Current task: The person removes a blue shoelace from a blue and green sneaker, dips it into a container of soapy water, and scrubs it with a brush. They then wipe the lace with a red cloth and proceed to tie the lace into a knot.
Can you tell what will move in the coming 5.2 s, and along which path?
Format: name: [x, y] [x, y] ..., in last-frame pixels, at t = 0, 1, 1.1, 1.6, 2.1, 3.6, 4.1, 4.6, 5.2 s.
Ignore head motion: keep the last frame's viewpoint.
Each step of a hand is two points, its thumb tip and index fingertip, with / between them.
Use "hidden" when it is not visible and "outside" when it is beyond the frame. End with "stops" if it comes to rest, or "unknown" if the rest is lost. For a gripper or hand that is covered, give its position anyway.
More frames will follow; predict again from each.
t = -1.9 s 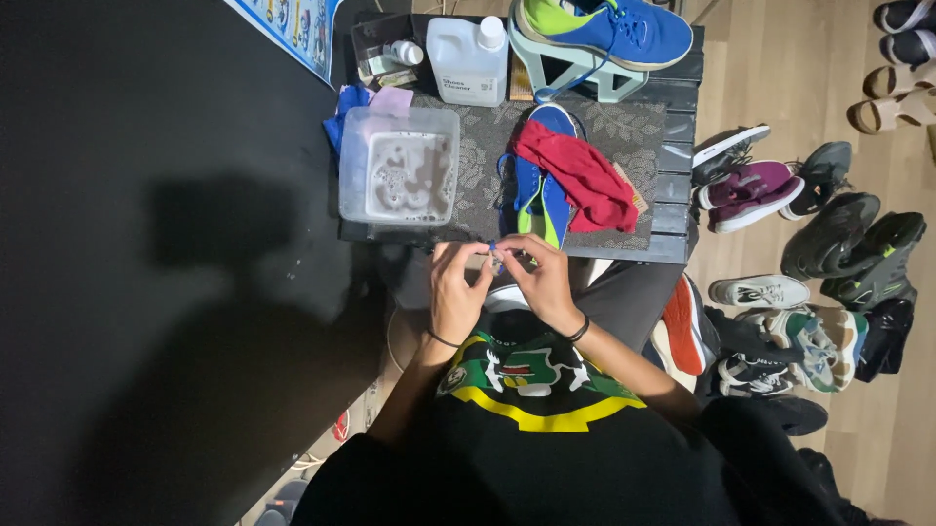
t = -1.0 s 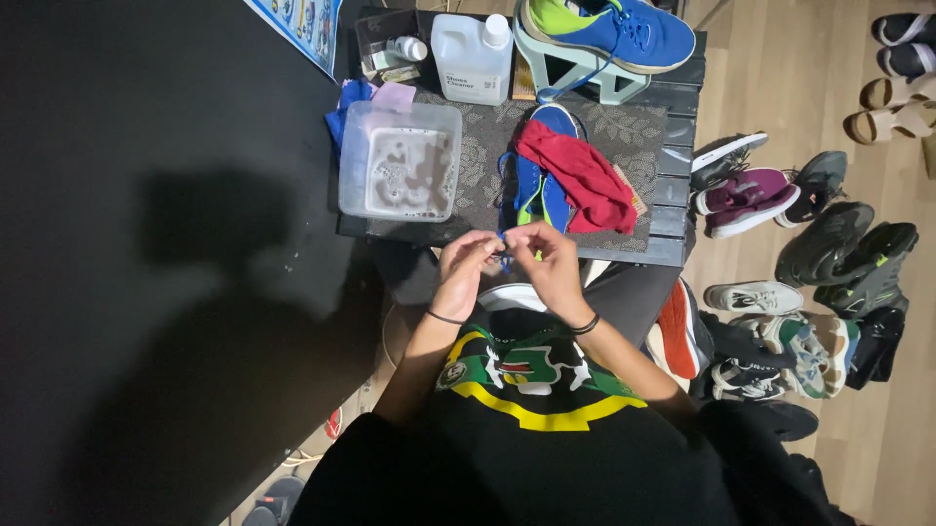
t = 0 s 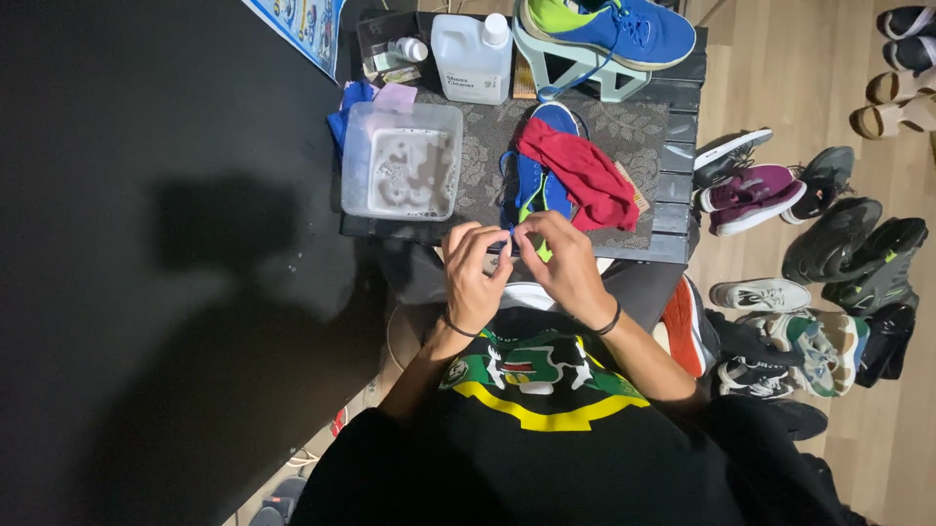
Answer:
blue shoelace: [509, 238] [510, 235] [508, 236] [513, 234] [528, 239] [538, 240] [528, 241] [533, 231] [530, 227]
left hand: [508, 246]/[511, 235] [509, 241]/[512, 230] [510, 242]/[509, 230] [510, 246]/[510, 234] [524, 254]/[523, 242] [531, 249]/[537, 241] [531, 243]/[532, 231] [533, 240]/[534, 231] [529, 234]/[529, 224]
right hand: [521, 236]/[518, 235] [528, 232]/[521, 230] [526, 233]/[524, 228] [520, 240]/[519, 234] [541, 237]/[539, 238] [548, 250]/[549, 247] [537, 240]/[538, 232] [542, 233]/[538, 230] [541, 229]/[540, 227]

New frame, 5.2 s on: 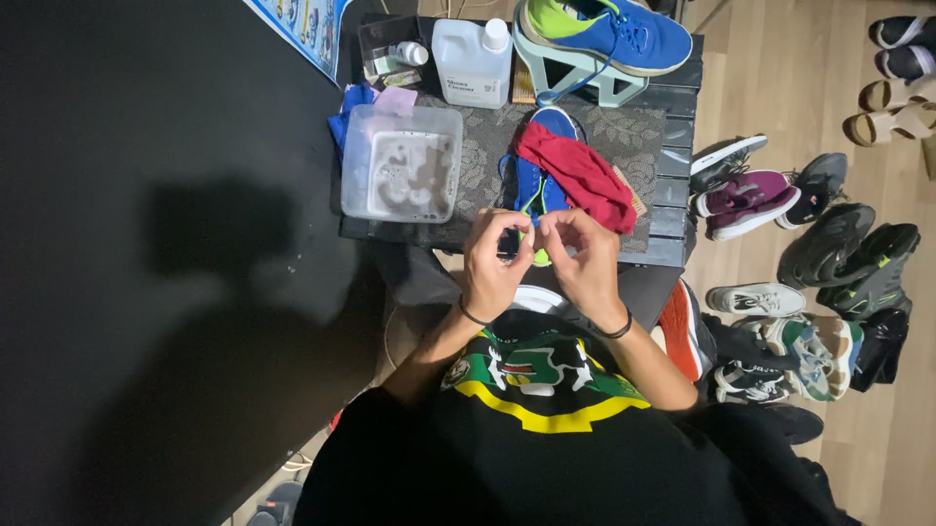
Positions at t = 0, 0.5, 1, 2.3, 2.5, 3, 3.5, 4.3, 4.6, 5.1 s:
blue shoelace: [531, 226] [534, 222] [542, 238] [557, 258] stops
left hand: [531, 232]/[531, 223] [530, 230]/[534, 218] [537, 236]/[539, 231] [553, 261]/[564, 241] [551, 263]/[555, 236] [555, 265]/[562, 250] [556, 268]/[559, 251] [552, 270]/[562, 255] [551, 264]/[562, 246] [557, 272]/[564, 254]
right hand: [542, 228]/[541, 226] [540, 229]/[537, 224] [543, 244]/[543, 241] [558, 266]/[559, 262] [562, 265]/[561, 261] [567, 263]/[563, 260] [567, 264]/[567, 258] [570, 263]/[571, 257] stops

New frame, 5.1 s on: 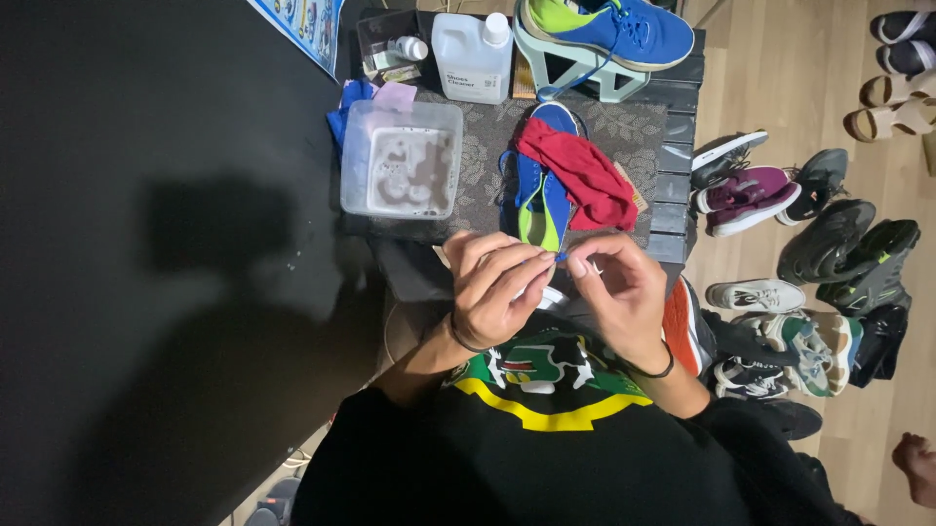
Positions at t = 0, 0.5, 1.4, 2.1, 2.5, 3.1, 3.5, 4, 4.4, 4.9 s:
blue shoelace: [560, 259] [554, 264] [551, 279] [546, 292] [532, 287] [507, 269] [509, 267] [542, 295] [543, 289] [506, 270]
left hand: [554, 271]/[561, 253] [542, 276]/[555, 260] [543, 284]/[550, 273] [528, 294]/[540, 289] [522, 295]/[529, 284] [514, 277]/[522, 262] [515, 276]/[523, 268] [522, 298]/[535, 292] [527, 300]/[538, 286] [513, 283]/[522, 272]
right hand: [570, 260]/[571, 258] [557, 266]/[565, 263] [554, 280]/[561, 279] [551, 290]/[554, 290] [539, 297]/[548, 302] [533, 268]/[535, 271] [528, 278]/[522, 272] [550, 292]/[571, 289] [565, 285]/[571, 311] [530, 290]/[539, 294]

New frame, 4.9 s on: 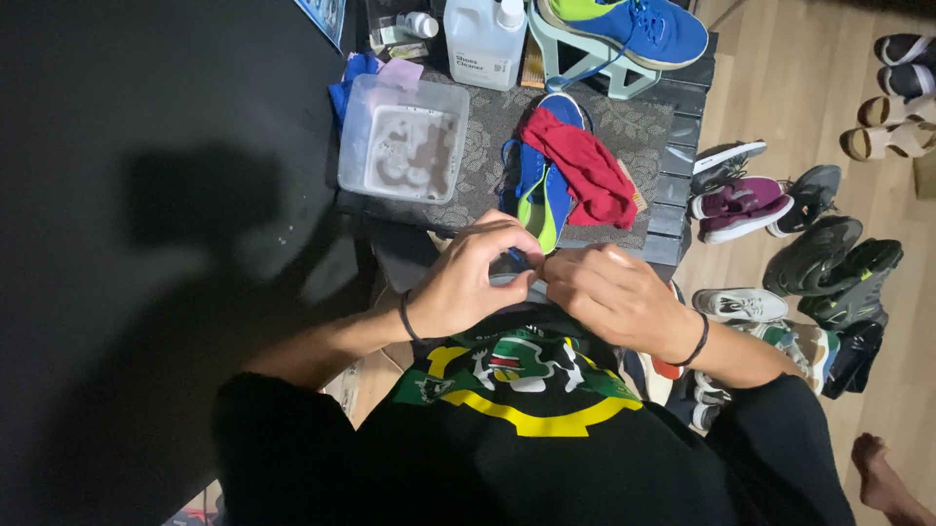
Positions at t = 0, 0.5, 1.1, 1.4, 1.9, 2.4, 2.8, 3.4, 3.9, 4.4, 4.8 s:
blue shoelace: [522, 260] [545, 274] [527, 253] [524, 249] [533, 270] [551, 278] [547, 271] [542, 262] [552, 260] [542, 249] [529, 250]
left hand: [527, 275]/[537, 264] [531, 279]/[539, 272] [530, 266]/[537, 251] [525, 266]/[532, 252] [525, 276]/[533, 265] [538, 277]/[548, 274] [551, 280]/[558, 262] [536, 274]/[548, 263] [537, 268]/[547, 254] [539, 255]/[544, 243] [535, 250]/[540, 236]
right hand: [547, 283]/[555, 287] [559, 275]/[574, 281] [554, 255]/[554, 253] [549, 256]/[549, 252] [548, 267]/[551, 274] [564, 279]/[559, 273] [566, 281]/[565, 289] [572, 275]/[570, 288] [567, 258]/[589, 263] [564, 240]/[566, 243] [563, 245]/[576, 214]

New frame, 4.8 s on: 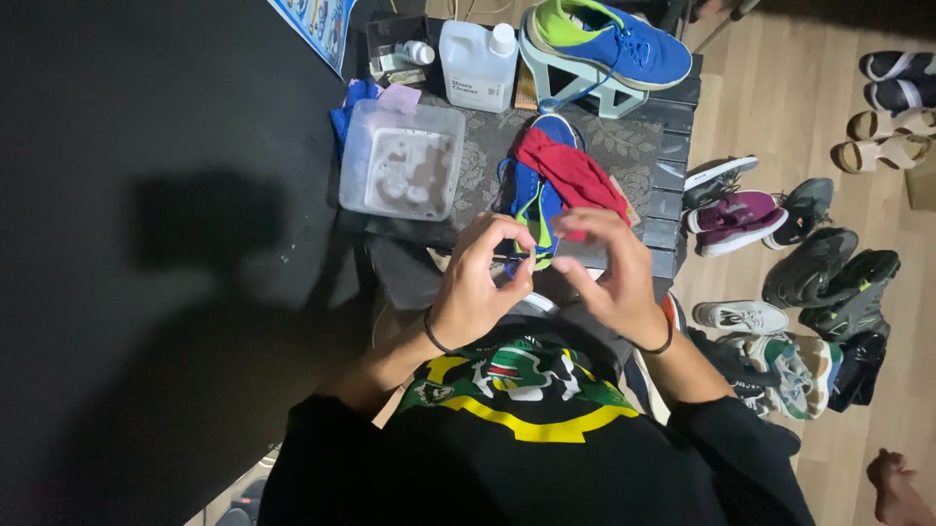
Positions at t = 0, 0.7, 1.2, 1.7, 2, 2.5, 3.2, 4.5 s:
blue shoelace: [521, 262] [534, 257] [552, 246] [542, 249] [548, 245] [584, 203] [541, 238] [550, 236]
left hand: [527, 261]/[531, 247] [532, 259]/[534, 245] [533, 256]/[533, 242] [525, 252]/[525, 240] [529, 251]/[526, 239] [526, 250]/[524, 241] [531, 246]/[531, 235] [268, 195]/[258, 165]
right hand: [554, 256]/[564, 226] [553, 254]/[566, 223] [586, 229]/[574, 226] [545, 268]/[560, 248] [582, 234]/[581, 231] [601, 219]/[644, 159] [556, 242]/[551, 219] [840, 270]/[846, 259]

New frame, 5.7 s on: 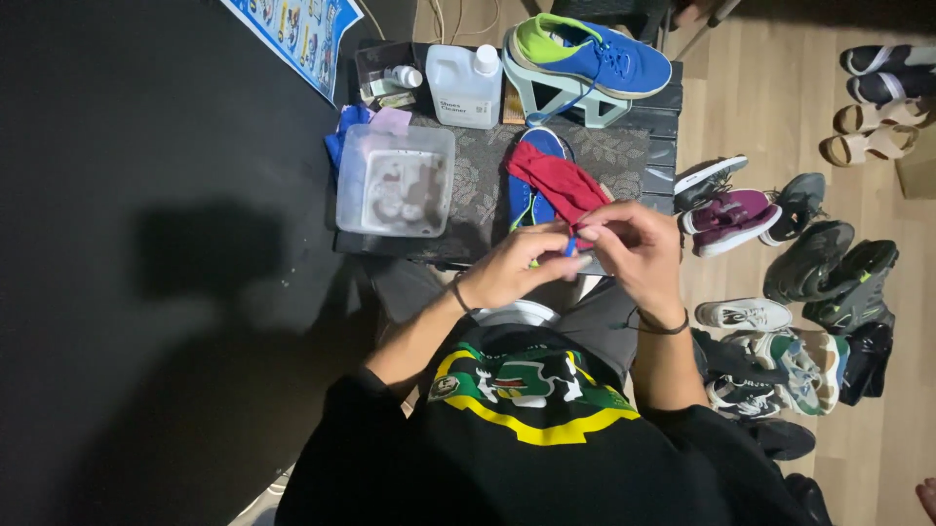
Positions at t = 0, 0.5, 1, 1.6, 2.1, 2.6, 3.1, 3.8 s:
blue shoelace: [570, 245] [467, 202] [510, 204] [564, 230] [562, 225] [521, 234] [520, 236] [514, 214]
red cloth: [565, 186] [565, 186] [565, 186] [565, 186] [565, 186] [560, 183] [560, 190] [582, 234]
left hand: [576, 267]/[571, 273] [332, 171]/[335, 210] [413, 190]/[425, 186] [528, 223]/[532, 187] [563, 237]/[563, 211] [506, 221]/[518, 229] [505, 214]/[518, 225] [512, 211]/[520, 194]
right hand: [586, 227]/[588, 221] [644, 240]/[646, 242] [752, 217]/[758, 204] [620, 215]/[610, 212] [580, 208]/[575, 206] [579, 213]/[582, 195] [580, 203]/[582, 202] [619, 205]/[615, 190]

